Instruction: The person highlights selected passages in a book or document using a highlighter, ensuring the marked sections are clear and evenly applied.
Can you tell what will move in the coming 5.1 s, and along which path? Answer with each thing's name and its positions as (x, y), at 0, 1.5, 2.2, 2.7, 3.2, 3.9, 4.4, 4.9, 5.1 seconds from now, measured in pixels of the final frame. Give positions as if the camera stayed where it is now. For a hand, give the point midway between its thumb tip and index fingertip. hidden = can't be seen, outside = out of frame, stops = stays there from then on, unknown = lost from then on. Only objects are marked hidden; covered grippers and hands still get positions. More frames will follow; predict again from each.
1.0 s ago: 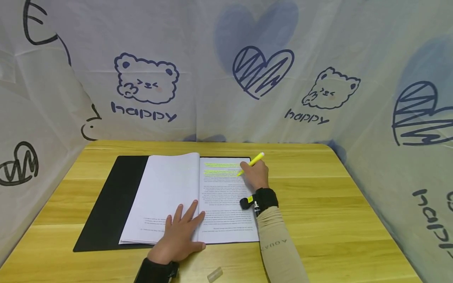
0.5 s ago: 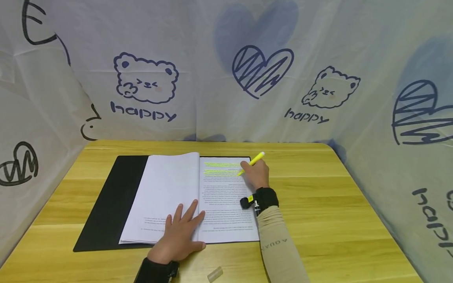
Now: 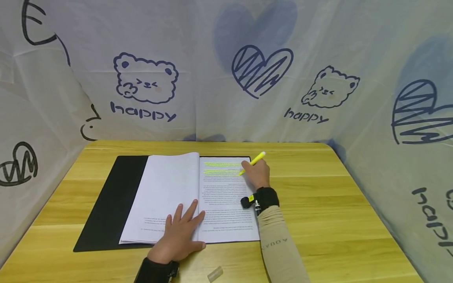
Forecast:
yellow highlighter pen: (253, 163) (256, 163) (261, 157) (225, 164) (223, 165) stops
right hand: (244, 165) (247, 164) (252, 156) (221, 164) (215, 168) stops

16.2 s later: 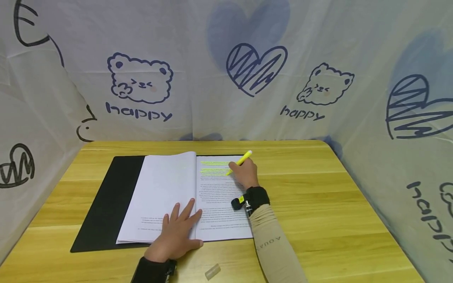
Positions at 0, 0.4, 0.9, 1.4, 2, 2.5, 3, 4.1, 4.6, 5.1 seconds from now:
yellow highlighter pen: (239, 163) (240, 162) (241, 162) (242, 162) (243, 162) (244, 162) (245, 162) (247, 161) stops
right hand: (232, 165) (233, 165) (234, 165) (234, 164) (235, 164) (236, 164) (238, 164) stops

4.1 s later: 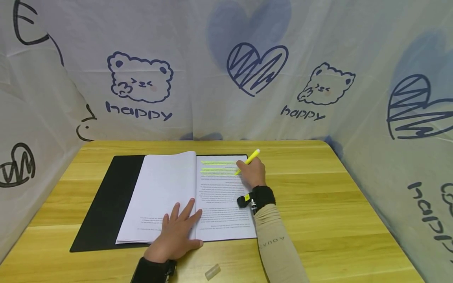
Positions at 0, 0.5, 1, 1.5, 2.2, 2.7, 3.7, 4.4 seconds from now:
yellow highlighter pen: (248, 161) (249, 161) (250, 161) (251, 162) (252, 161) (262, 159) (244, 179) (238, 177)
right hand: (239, 164) (241, 164) (242, 164) (242, 164) (245, 162) (254, 157) (242, 180) (234, 179)

